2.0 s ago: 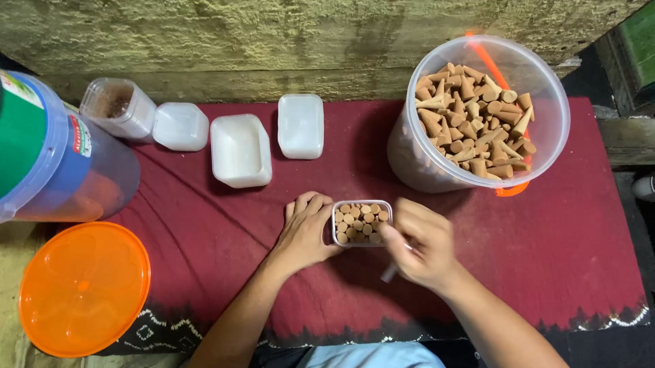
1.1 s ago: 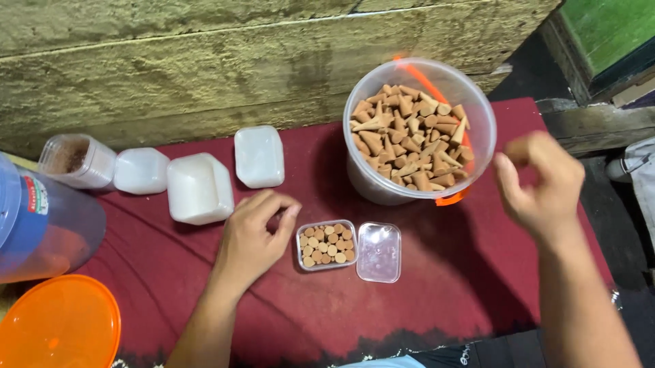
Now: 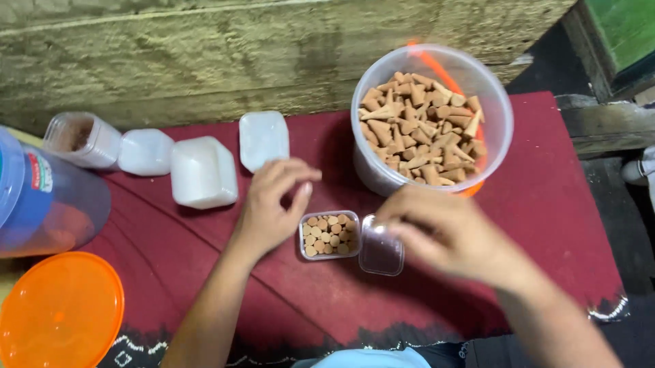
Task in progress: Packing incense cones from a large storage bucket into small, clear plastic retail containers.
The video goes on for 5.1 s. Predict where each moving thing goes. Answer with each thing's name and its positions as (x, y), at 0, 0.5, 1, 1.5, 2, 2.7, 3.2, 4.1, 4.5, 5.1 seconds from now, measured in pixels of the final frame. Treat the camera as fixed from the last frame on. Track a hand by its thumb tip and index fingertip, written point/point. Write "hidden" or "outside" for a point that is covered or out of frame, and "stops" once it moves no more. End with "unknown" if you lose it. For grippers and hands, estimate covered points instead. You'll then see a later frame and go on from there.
pale incense cone: hidden hidden hidden hidden hidden (439, 113) (433, 115) (437, 113) (444, 93) hidden
left hand: (308, 186)/(320, 178) (314, 258)/(317, 233) (315, 255)/(316, 234) (312, 262)/(310, 232) (289, 212)/(302, 210) (283, 207)/(296, 206) (288, 207)/(299, 207) stops
right hand: (390, 231)/(379, 231) (327, 235)/(328, 226) (319, 231)/(324, 228) (372, 238)/(366, 218) (442, 128)/(445, 115) (451, 124)/(450, 114) (448, 130)/(447, 116) (458, 103)/(462, 110) (463, 78)/(473, 101) (453, 149)/(464, 149)

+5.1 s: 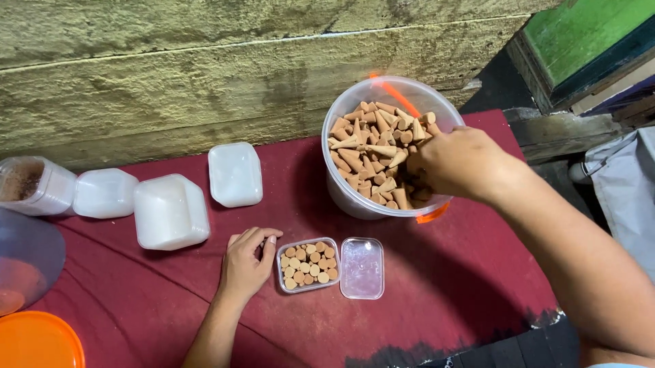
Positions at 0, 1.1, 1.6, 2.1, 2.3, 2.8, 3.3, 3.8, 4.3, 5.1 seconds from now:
brown incense cone: hidden hidden hidden hidden hidden hidden hidden hidden (408, 146) (310, 252)
left hand: (272, 237)/(282, 237) (275, 239)/(285, 237) (276, 240)/(285, 238) (266, 241)/(274, 232) (275, 230)/(286, 218) (401, 162)/(404, 139) (401, 162)/(387, 167) (402, 151)/(391, 146) (390, 151)/(411, 137) (305, 264)/(307, 257)
right hand: (426, 173)/(435, 171) (406, 156)/(415, 148) (395, 166)/(387, 150) (413, 135)/(412, 124) (435, 136)/(431, 126) (446, 130)/(451, 114) (453, 129)/(454, 114) (455, 130)/(457, 112) (461, 126)/(456, 106) (316, 261)/(315, 255)

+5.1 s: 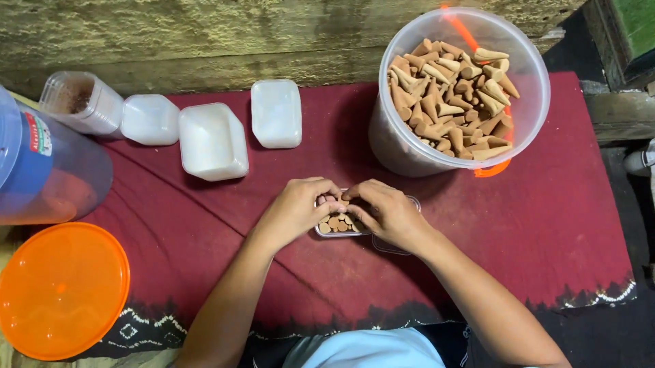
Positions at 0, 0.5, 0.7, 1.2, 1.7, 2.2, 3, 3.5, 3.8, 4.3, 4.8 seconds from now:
clear rectangular plastic lid: (394, 230) (394, 230) (394, 230) (394, 230) (392, 219) (405, 203) (365, 227) (360, 211) (350, 212) (340, 211) (338, 211)
left hand: (338, 210)/(340, 203) (325, 194)/(330, 187) (318, 183)/(325, 179) (308, 181)/(316, 175) (305, 172)/(316, 175) (309, 176)/(327, 177) (356, 230)/(361, 180) (338, 242)/(329, 199) (323, 224)/(329, 193) (314, 213)/(328, 189) (324, 221)/(325, 182)
right hand: (350, 207)/(350, 200) (346, 209)/(349, 208) (347, 210)/(350, 208) (495, 111)/(508, 103) (382, 250)/(385, 204) (422, 206)/(439, 177) (363, 213)/(378, 176) (383, 210)/(382, 188) (365, 203)/(364, 184) (367, 198)/(349, 184) (352, 204)/(342, 173)

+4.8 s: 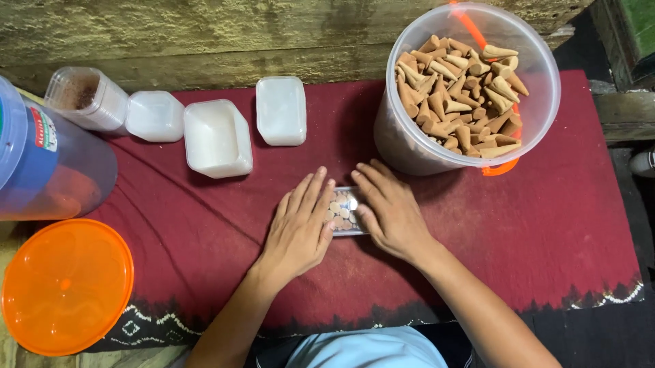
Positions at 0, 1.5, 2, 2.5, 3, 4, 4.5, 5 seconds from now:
small clear plastic container of incense cones: (344, 212) (344, 193) (349, 192) (353, 191) (352, 190) (352, 209) (352, 199) (354, 194)
clear rectangular plastic lid: (344, 211) (346, 192) (350, 192) (354, 191) (352, 189) (351, 208) (349, 199) (350, 196)
left hand: (330, 221)/(333, 181) (326, 171)/(343, 145) (319, 169)/(342, 153) (343, 171)/(349, 159) (321, 169)/(344, 159) (352, 181)/(350, 167) (332, 174)/(335, 160) (334, 182)/(339, 159)
right hand: (360, 205)/(351, 173) (366, 168)/(356, 159) (387, 170)/(371, 150) (358, 172)/(368, 152) (383, 165)/(372, 142) (356, 179)/(351, 169) (371, 172)/(369, 145) (372, 172)/(358, 150)

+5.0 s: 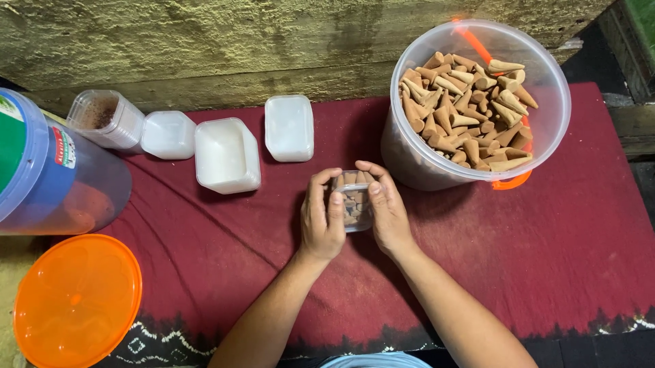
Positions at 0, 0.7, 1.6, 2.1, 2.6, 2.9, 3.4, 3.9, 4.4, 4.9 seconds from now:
small clear plastic container of incense cones: (354, 202) (354, 208) (349, 216) (353, 198) (348, 197) (350, 199) (345, 208) (328, 186) (334, 203) (343, 185)
clear rectangular plastic lid: (354, 208) (354, 213) (349, 219) (353, 203) (348, 200) (350, 200) (345, 209) (327, 185) (332, 191) (342, 169)
left hand: (336, 193)/(341, 171) (333, 192)/(346, 181) (343, 188)/(345, 177) (342, 187)/(341, 177) (318, 182)/(336, 175) (317, 179)/(340, 173) (345, 195)/(342, 186) (300, 173)/(310, 160) (286, 161)/(334, 166) (345, 208)/(325, 158)
right hand: (374, 183)/(360, 163) (374, 190)/(356, 169) (350, 190)/(351, 164) (348, 187)/(372, 157) (380, 177)/(379, 162) (381, 176)/(372, 161) (362, 184)/(349, 172) (342, 206)/(352, 153) (337, 221)/(354, 170) (342, 205)/(364, 159)

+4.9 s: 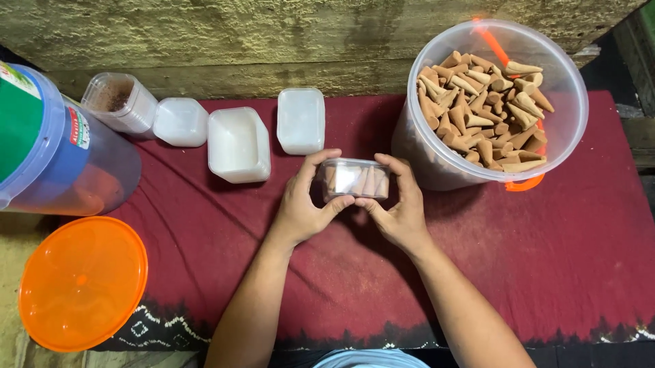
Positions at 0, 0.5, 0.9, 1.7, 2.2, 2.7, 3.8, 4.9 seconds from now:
clear rectangular plastic lid: (355, 164) (356, 164) (358, 161) (359, 164) (358, 171) (358, 173) (360, 181) (356, 184)
left hand: (356, 202)/(339, 152) (355, 202)/(338, 153) (352, 195)/(335, 150) (363, 194)/(348, 158) (360, 208)/(346, 173) (347, 214)/(352, 159) (356, 203)/(346, 149) (348, 196)/(346, 156)
right hand: (353, 200)/(377, 155) (357, 199)/(391, 148) (365, 193)/(389, 154) (365, 199)/(374, 163) (361, 216)/(370, 176) (362, 193)/(372, 178) (371, 185)/(372, 147) (354, 202)/(371, 149)

